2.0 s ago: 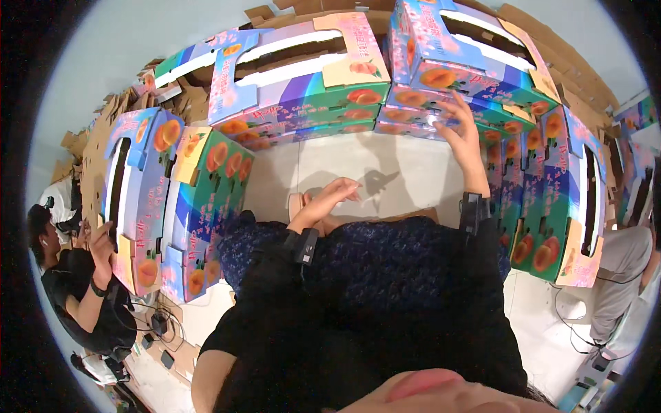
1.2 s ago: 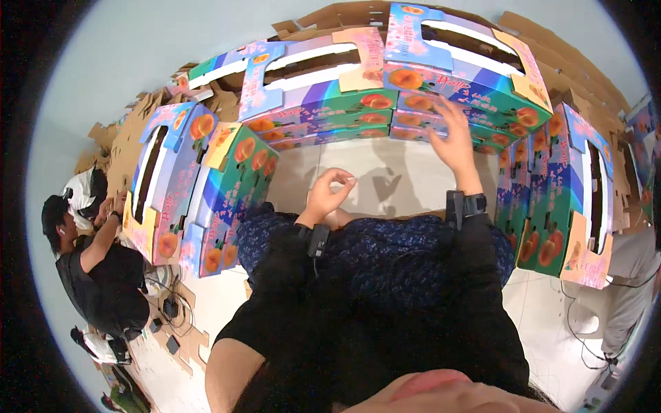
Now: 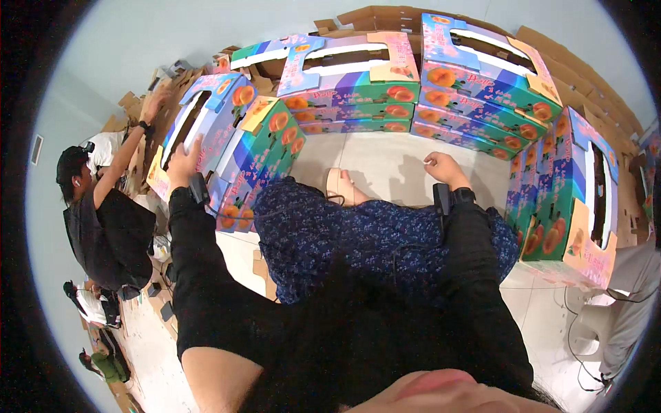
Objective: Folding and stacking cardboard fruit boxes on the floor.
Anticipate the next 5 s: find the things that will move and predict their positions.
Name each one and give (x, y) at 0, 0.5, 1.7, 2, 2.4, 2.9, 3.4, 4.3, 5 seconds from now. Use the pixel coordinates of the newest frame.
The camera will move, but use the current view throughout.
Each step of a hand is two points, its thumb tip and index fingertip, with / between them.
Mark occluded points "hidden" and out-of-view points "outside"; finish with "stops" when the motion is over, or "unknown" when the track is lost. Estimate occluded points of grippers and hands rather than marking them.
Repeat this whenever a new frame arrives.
colorful peach-print cardboard box: (201, 132) (200, 134) (307, 152) (316, 118) (320, 94) (220, 149) (316, 77) (356, 55) (348, 58)
left hand: (201, 138)/(180, 145) (209, 157)/(177, 147) (275, 209)/(292, 184) (298, 209)/(315, 200) (357, 215)/(272, 145) (274, 197)/(230, 177) (303, 178)/(235, 88) (351, 87)/(363, 40) (361, 100)/(352, 52)
right hand: (426, 166)/(426, 160) (423, 166)/(424, 161) (364, 178)/(367, 116) (387, 156)/(401, 98) (330, 189)/(378, 150) (305, 250)/(313, 183) (365, 242)/(347, 221) (359, 248)/(344, 221) (370, 244)/(366, 218)

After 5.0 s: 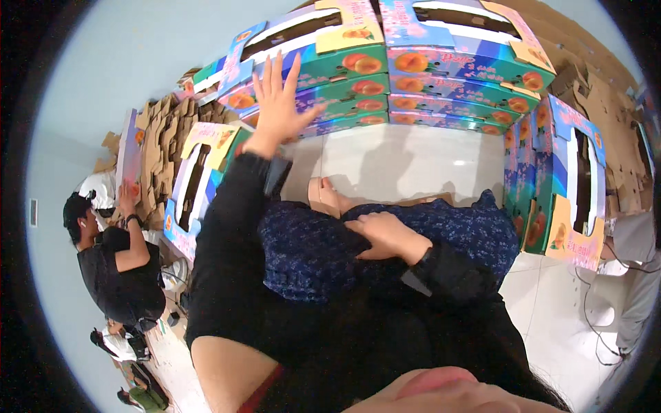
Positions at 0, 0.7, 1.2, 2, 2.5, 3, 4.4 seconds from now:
colorful peach-print cardboard box: (465, 39) (465, 39) (465, 39) (465, 39) (465, 39) (465, 39) (452, 27)
left hand: (324, 105)/(299, 56) (210, 208)/(194, 207) (219, 208)/(199, 212) (219, 202)/(199, 207) (212, 199)/(195, 200) (210, 197)/(197, 200) (204, 204)/(195, 210)
right hand: (361, 254)/(353, 227) (367, 252)/(359, 227) (368, 252)/(363, 227) (368, 251)/(363, 227) (366, 249)/(365, 226) (389, 204)/(387, 181) (495, 71)/(481, 27)

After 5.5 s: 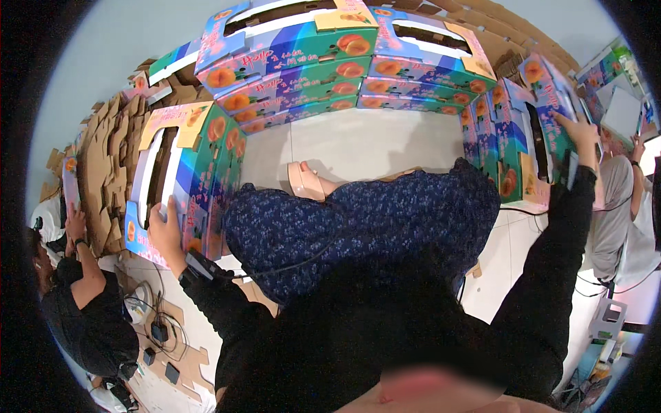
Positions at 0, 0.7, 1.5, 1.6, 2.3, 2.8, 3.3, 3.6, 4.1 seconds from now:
colorful peach-print cardboard box: (558, 108) (543, 134) (534, 120) (548, 116) stops
colorful peach-print cardboard box: (287, 41) (287, 41) (287, 41) (287, 41) (279, 32) (280, 29) outside (444, 13) (443, 30)
left hand: (168, 201)/(156, 207) (167, 202)/(155, 206) (174, 197)/(163, 203) (171, 201)/(161, 207) (173, 203)/(166, 209) (162, 209)/(165, 209) (163, 213)/(165, 212) stops
right hand: (552, 115)/(575, 110) (540, 153)/(556, 139) (541, 144)/(552, 119) (522, 131)/(530, 103) (307, 55)/(303, 8) (306, 56)/(305, 14) (434, 38)/outside (473, 58)/(475, 17) (475, 79)/(469, 36)

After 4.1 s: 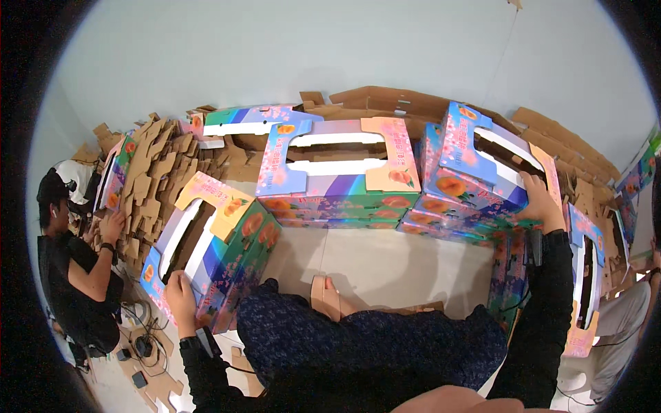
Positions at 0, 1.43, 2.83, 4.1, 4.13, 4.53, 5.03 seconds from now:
colorful peach-print cardboard box: (498, 160) (486, 166) (497, 177) stops
right hand: (517, 222)/(521, 171) (488, 234)/(499, 182) (382, 333)/(387, 320) (382, 334)/(388, 319) (383, 334)/(388, 319) (384, 333)/(389, 320) (393, 324)/(389, 320)

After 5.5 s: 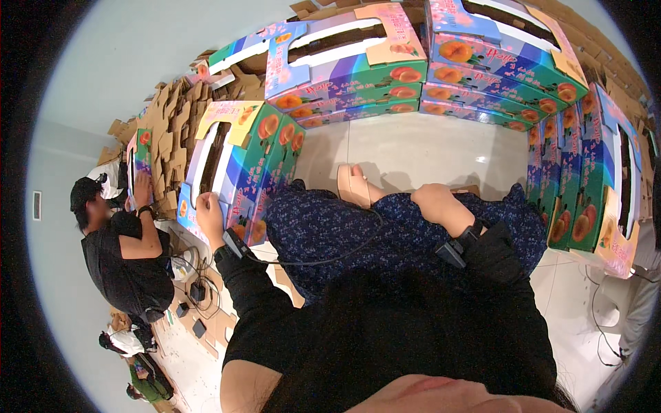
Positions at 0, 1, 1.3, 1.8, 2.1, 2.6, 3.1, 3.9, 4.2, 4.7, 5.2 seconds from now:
colorful peach-print cardboard box: (139, 163) (139, 163) (139, 163) (139, 163) (139, 163) (186, 150) (182, 102) (344, 32) (345, 35) (333, 54) (333, 54)
left hand: (211, 193)/(211, 195) (213, 191)/(211, 192) (214, 221)/(222, 235) (295, 233)/(291, 248) (206, 165)/(178, 155) (204, 159)/(177, 163) (213, 133)/(166, 118) (331, 65)/(309, 30) (334, 61)/(311, 28) (342, 65)/(315, 33) (330, 140)/(322, 131)
right hand: (424, 205)/(421, 205) (411, 190)/(408, 175) (418, 197)/(413, 183) (417, 194)/(413, 182) (419, 196)/(415, 183) (421, 197)/(420, 182) (419, 201)/(416, 183) (416, 208)/(419, 194) (416, 210)/(418, 198) (421, 207)/(426, 197) (422, 198)/(421, 182)

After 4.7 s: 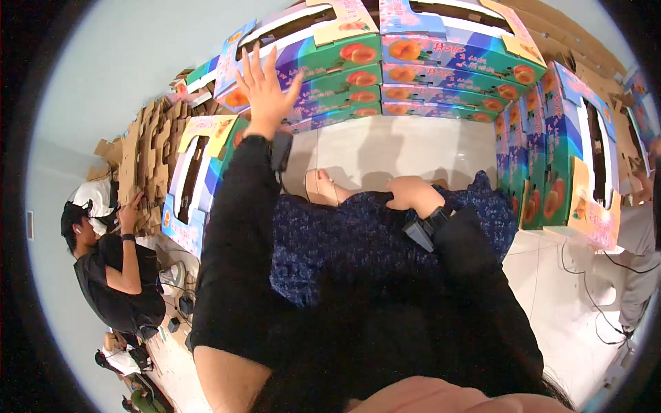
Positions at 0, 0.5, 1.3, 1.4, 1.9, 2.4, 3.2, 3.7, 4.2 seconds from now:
left hand: (301, 74)/(275, 47) (297, 146)/(289, 137) (308, 149)/(302, 142) (310, 148)/(304, 141) (319, 146)/(313, 137) (325, 146)/(321, 136) (325, 145)/(320, 136) (326, 145)/(322, 136) (330, 148)/(328, 142)
right hand: (389, 204)/(394, 194) (390, 195)/(389, 180) (403, 188)/(402, 174) (403, 190)/(403, 174) (396, 201)/(396, 182) (389, 209)/(391, 198) (389, 210)/(391, 199) (387, 198)/(389, 186) (485, 38)/(499, 30)

